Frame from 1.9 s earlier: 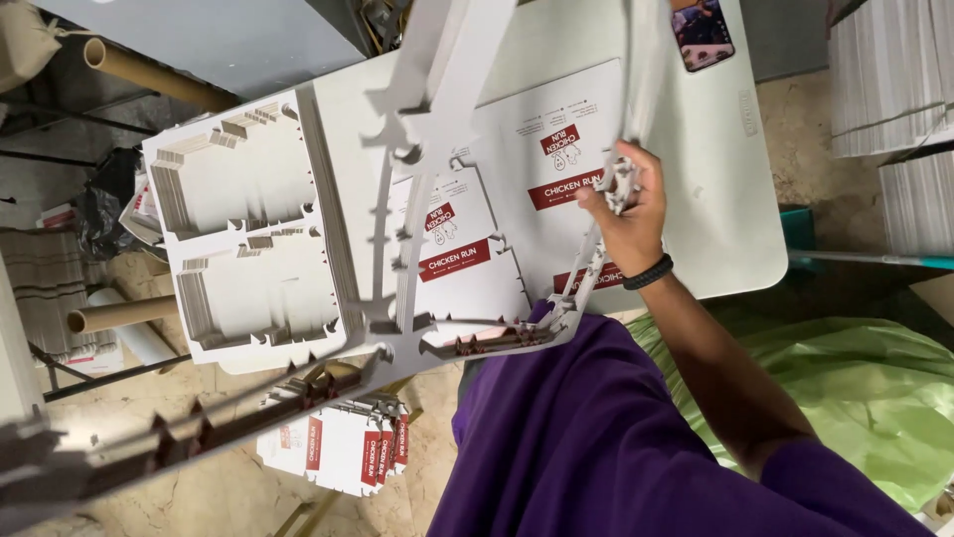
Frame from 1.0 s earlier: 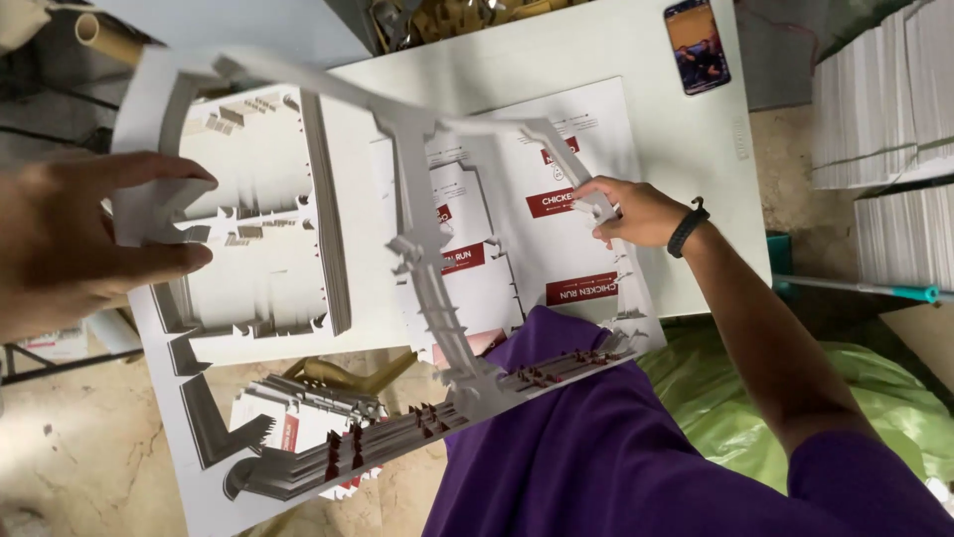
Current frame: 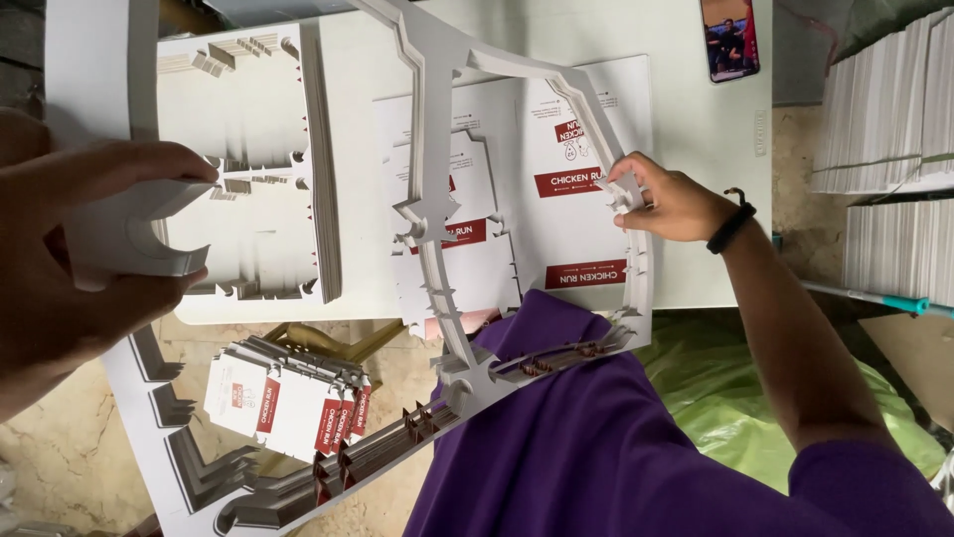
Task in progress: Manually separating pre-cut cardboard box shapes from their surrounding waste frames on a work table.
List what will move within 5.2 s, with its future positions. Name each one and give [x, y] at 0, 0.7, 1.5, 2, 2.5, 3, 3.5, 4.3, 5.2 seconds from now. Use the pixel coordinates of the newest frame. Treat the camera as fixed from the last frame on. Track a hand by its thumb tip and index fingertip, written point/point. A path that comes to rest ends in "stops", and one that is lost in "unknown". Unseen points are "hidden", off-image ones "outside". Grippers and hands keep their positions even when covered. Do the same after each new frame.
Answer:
white cardboard waste frames: [429, 212] [429, 197] [466, 177] [499, 202] [347, 190] [177, 176] [184, 170] [205, 166] [241, 165]
left hand: [200, 282]/[206, 187] [181, 242]/[201, 169] [285, 245]/[305, 207] [387, 248]/[388, 231] [218, 333]/[229, 303] [134, 346]/[122, 315] [148, 325]/[135, 299] [183, 307]/[169, 286] [250, 281]/[225, 281]
right hand: [619, 222]/[612, 185] [620, 205]/[601, 162] [672, 152]/[644, 117] [640, 142]/[614, 124] [503, 29]/[468, 23] outside/[202, 20] [211, 18]/[200, 44] [226, 32]/[202, 45] [241, 24]/[217, 42]

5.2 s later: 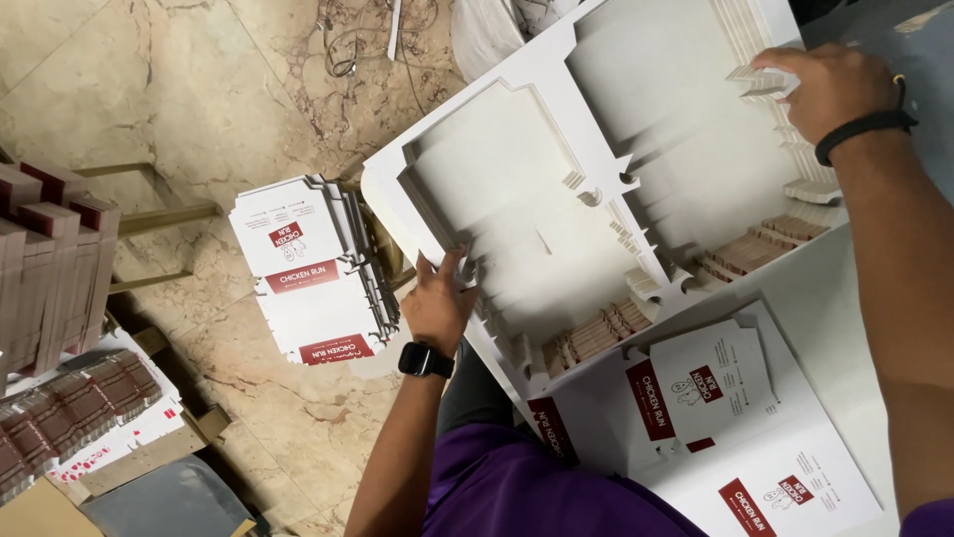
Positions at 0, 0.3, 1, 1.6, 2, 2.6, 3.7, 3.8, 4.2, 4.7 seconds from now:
white cardboard waste frames: [607, 179] [609, 182] [692, 346] stops
Chicken Run box blanks: [647, 403] [647, 403] [639, 381] [674, 434] outside outside [315, 286] stops
left hand: [481, 284]/[461, 251] [478, 290]/[465, 248] [545, 410]/[527, 401] [636, 499]/[613, 473] outside outside [394, 461]/[391, 457] [388, 446]/[387, 439] [487, 443]/[484, 431] outside
right hand: [798, 93]/[760, 61] [791, 104]/[757, 58] outside/[684, 530] outside outside outside outside outside outside outside

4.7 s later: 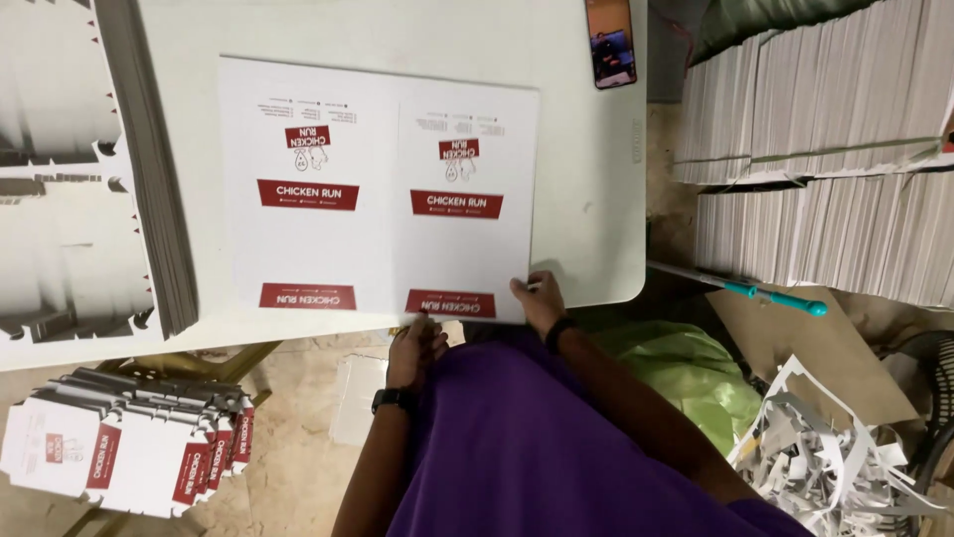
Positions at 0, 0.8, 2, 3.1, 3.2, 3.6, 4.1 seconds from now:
left hand: [424, 312]/[433, 322] [439, 309]/[433, 319] [461, 312]/[443, 329] [466, 314]/[508, 252] [466, 314]/[508, 252] [462, 307]/[509, 251] [464, 295]/[512, 246]
right hand: [510, 279]/[529, 279] [450, 324]/[432, 247] [511, 292]/[515, 295] [509, 319]/[477, 347] [509, 320]/[477, 348] [504, 315]/[482, 341] [484, 306]/[480, 331]

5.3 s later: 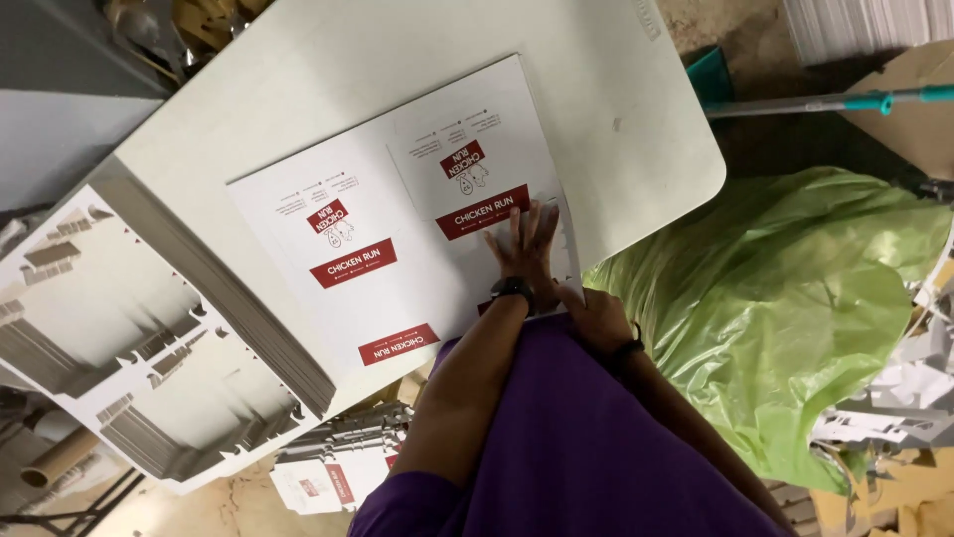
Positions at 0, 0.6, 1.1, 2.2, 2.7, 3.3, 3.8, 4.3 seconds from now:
printed pre-cut cardboard sheets: [417, 236] [419, 239] [424, 240] [422, 244] [420, 243] [419, 242] [416, 235] [398, 247]
left hand: [558, 275]/[559, 213] [476, 189]/[460, 151] [513, 110]/[495, 83] [531, 152]/[456, 119] [505, 166]/[455, 128] [545, 209]/[499, 150] [543, 206]/[499, 146] [420, 161]/[370, 115]
right hand: [552, 290]/[573, 313] [531, 159]/[547, 126] [518, 159]/[534, 126] [503, 121]/[530, 109] [491, 181]/[503, 165] [538, 130]/[533, 176] [556, 126]/[552, 171] [512, 157]/[505, 166]

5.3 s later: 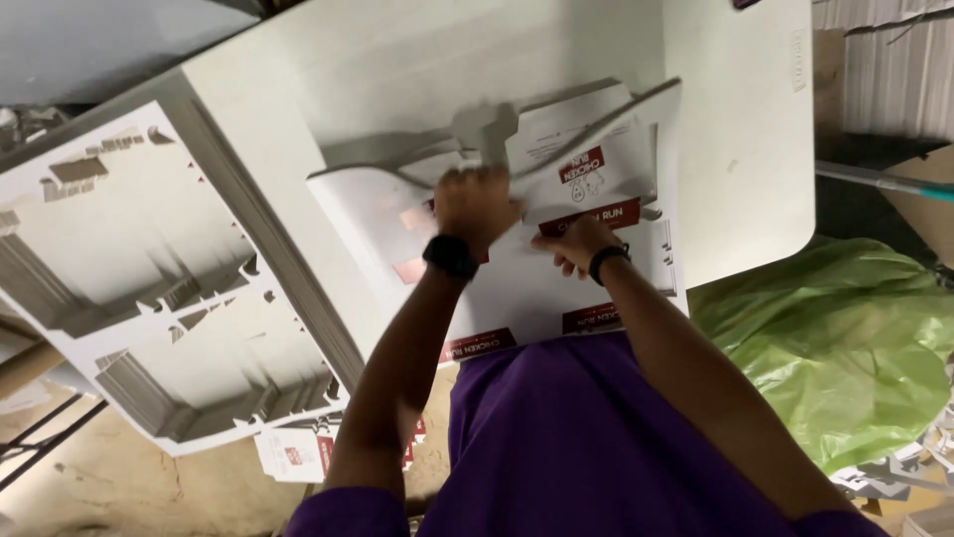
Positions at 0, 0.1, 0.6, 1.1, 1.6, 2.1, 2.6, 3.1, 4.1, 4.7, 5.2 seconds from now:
printed pre-cut cardboard sheets: [499, 246] [506, 236] [506, 266] [513, 261] [508, 230] [522, 233] [527, 247] [527, 239] [529, 235] [541, 260] [521, 233]
Chicken Run box blanks: [587, 221] [589, 219] [586, 222] [589, 229] [590, 229] [604, 253] [602, 254] [603, 262] [599, 261] [608, 234] [610, 231]
left hand: [510, 193]/[498, 193] [506, 219]/[500, 219] [521, 313]/[502, 325] [536, 285]/[496, 238] [515, 354]/[512, 360] [531, 338]/[540, 343] [548, 346]/[557, 358] [574, 336]/[559, 335] [588, 338]/[587, 346] [594, 361]/[598, 372] [551, 336]/[567, 350]
right hand: [534, 242]/[556, 261] [531, 237]/[552, 258] [530, 235]/[553, 264] [529, 236]/[548, 261] [534, 246]/[554, 272] [566, 348]/[603, 356] [563, 348]/[598, 348] [568, 350]/[606, 352] [573, 357]/[611, 350] [592, 319]/[607, 313] [619, 295]/[620, 283]

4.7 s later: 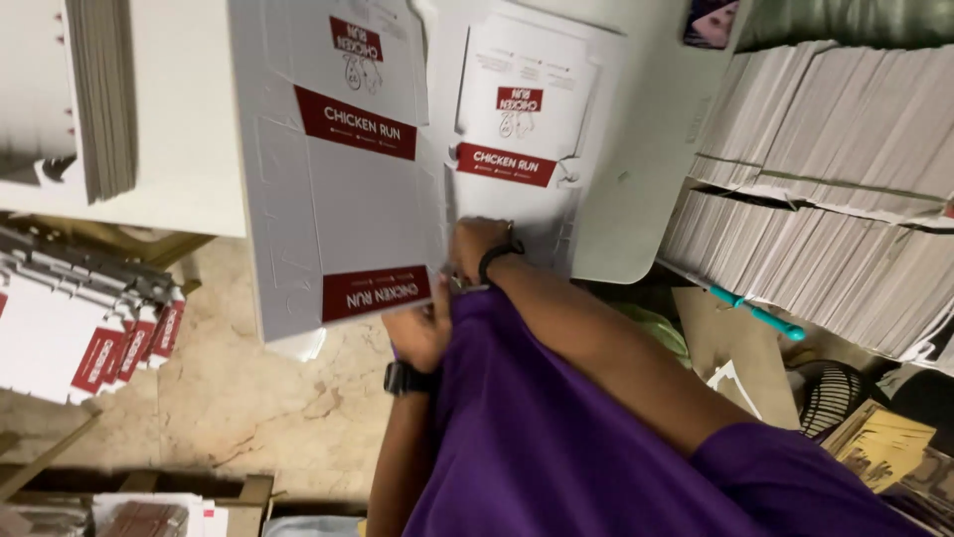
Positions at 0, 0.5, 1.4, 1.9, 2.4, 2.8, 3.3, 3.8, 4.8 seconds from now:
printed pre-cut cardboard sheets: [435, 149] [419, 134] [425, 130] [414, 129] [444, 135] [438, 122] [442, 111] stops
Chicken Run box blanks: [507, 167] [513, 159] [513, 159] [488, 154] [541, 155] [771, 334] [703, 226] outside [33, 343]
left hand: [440, 272]/[435, 295] [400, 248]/[407, 275] [511, 290]/[508, 272] [510, 278]/[473, 279] [502, 257]/[500, 248] [534, 272]/[527, 259] [589, 252]/[610, 258] outside outside
right hand: [449, 252]/[466, 252] [490, 229]/[493, 224] [547, 269]/[560, 277] [523, 260]/[515, 267] [604, 242]/[604, 247] [838, 366]/[842, 407] [825, 366]/[818, 395] [444, 337]/[425, 296] [258, 331]/[276, 310]

